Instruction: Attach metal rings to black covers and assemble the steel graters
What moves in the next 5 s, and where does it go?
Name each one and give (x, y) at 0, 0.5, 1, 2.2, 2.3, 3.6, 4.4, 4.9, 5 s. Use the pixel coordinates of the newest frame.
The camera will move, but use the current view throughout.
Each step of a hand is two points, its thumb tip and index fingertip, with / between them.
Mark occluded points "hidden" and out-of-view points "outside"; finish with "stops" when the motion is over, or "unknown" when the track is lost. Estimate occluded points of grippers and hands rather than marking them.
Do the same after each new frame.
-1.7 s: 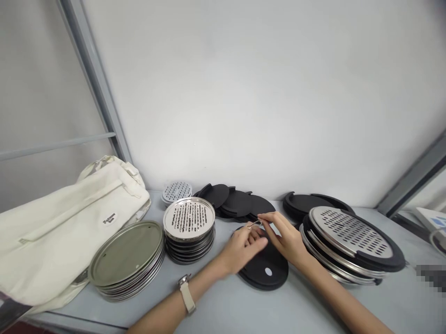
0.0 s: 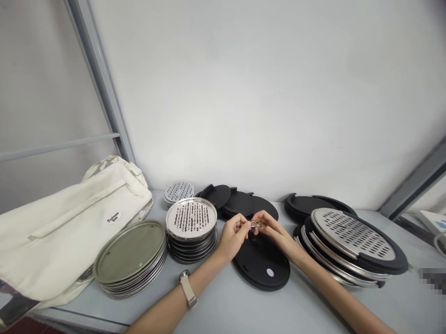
round black cover with steel grater: (261, 256) (260, 256) (261, 257) (264, 269) stops
small metal ring clip: (254, 225) (251, 225) (249, 224) (250, 228) (250, 229) (250, 230) (250, 227) (250, 232) (250, 233)
left hand: (253, 222)/(249, 230) (249, 220)/(246, 226) (245, 232)/(247, 225) (246, 227)/(247, 228) (245, 226)/(247, 228) (249, 222)/(250, 225) stops
right hand: (258, 224)/(256, 224) (253, 225)/(253, 233) (258, 219)/(256, 226) (255, 225)/(258, 228) (255, 223)/(257, 229) (251, 230)/(251, 227) (253, 226)/(253, 227) (252, 229)/(251, 229) (251, 230)/(250, 230)

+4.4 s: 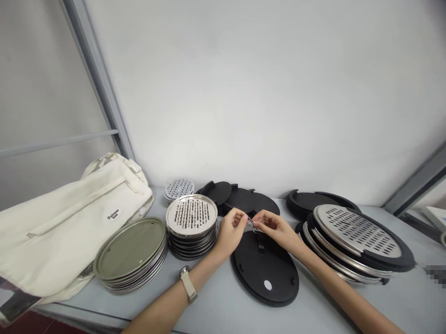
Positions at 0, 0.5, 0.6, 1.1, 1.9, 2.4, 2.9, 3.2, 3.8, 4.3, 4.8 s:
small metal ring clip: (251, 224) (251, 229) (250, 229) (249, 234) (250, 233) (251, 229) (250, 233) (250, 233) (248, 236) (255, 218) (252, 220)
left hand: (248, 215)/(248, 219) (248, 217)/(247, 220) (248, 217)/(247, 220) (249, 220)/(248, 222) (249, 220)/(249, 222) (248, 221)/(248, 222) (247, 225)/(247, 226) (248, 228)/(248, 227) (245, 222)/(245, 223) (249, 226)/(249, 224) (255, 236)/(263, 235)
right hand: (254, 222)/(254, 224) (253, 225)/(252, 226) (252, 226)/(251, 226) (250, 230)/(250, 231) (252, 227)/(250, 227) (252, 226)/(251, 223) (250, 235)/(248, 233) (251, 237)/(248, 230) (247, 242)/(252, 240) (258, 218)/(257, 216) (259, 216)/(253, 211)

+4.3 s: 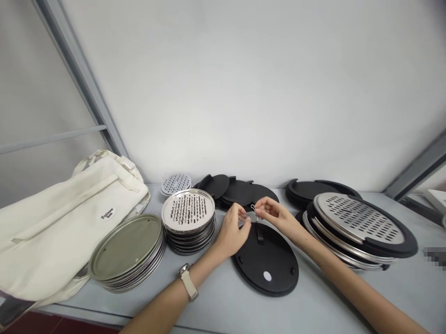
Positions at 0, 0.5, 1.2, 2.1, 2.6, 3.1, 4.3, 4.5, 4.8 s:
round black cover with steel grater: (265, 259) (265, 259) (265, 259) (264, 257) (265, 259) (252, 288) (244, 301) stops
small metal ring clip: (253, 211) (251, 212) (250, 214) (252, 219) (258, 220) (253, 236) (246, 246) stops
left hand: (248, 219)/(247, 216) (253, 228)/(262, 227) (247, 214)/(250, 217) (246, 220)/(250, 222) (280, 263)/(270, 238) (243, 280)/(261, 274) (239, 278)/(250, 276) stops
right hand: (256, 210)/(256, 208) (258, 208)/(251, 203) (253, 213)/(250, 213) (255, 218)/(255, 222) (259, 218)/(259, 222) (257, 235)/(254, 236) (251, 245)/(255, 252) (253, 246)/(254, 252) (253, 244)/(251, 245)

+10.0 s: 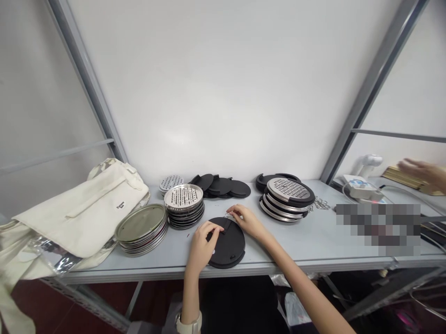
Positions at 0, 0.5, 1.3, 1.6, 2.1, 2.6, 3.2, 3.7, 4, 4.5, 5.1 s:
right hand: (232, 213)/(227, 214) (231, 215)/(227, 218) (231, 216)/(226, 219) (230, 216)/(227, 220) (229, 216)/(228, 221) stops

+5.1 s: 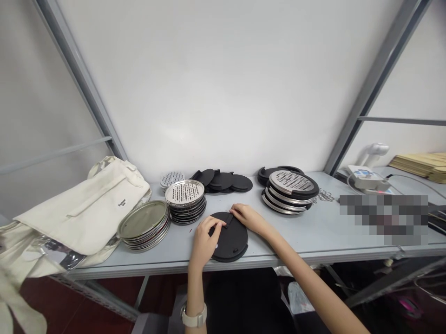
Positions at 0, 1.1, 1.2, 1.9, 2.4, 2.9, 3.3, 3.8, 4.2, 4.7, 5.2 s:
right hand: (231, 211)/(232, 217) (239, 212)/(239, 213) (240, 212)/(239, 213) (239, 214)/(237, 213) (240, 209)/(238, 206) (243, 210)/(238, 208) (242, 208)/(236, 204) (234, 211)/(230, 212) stops

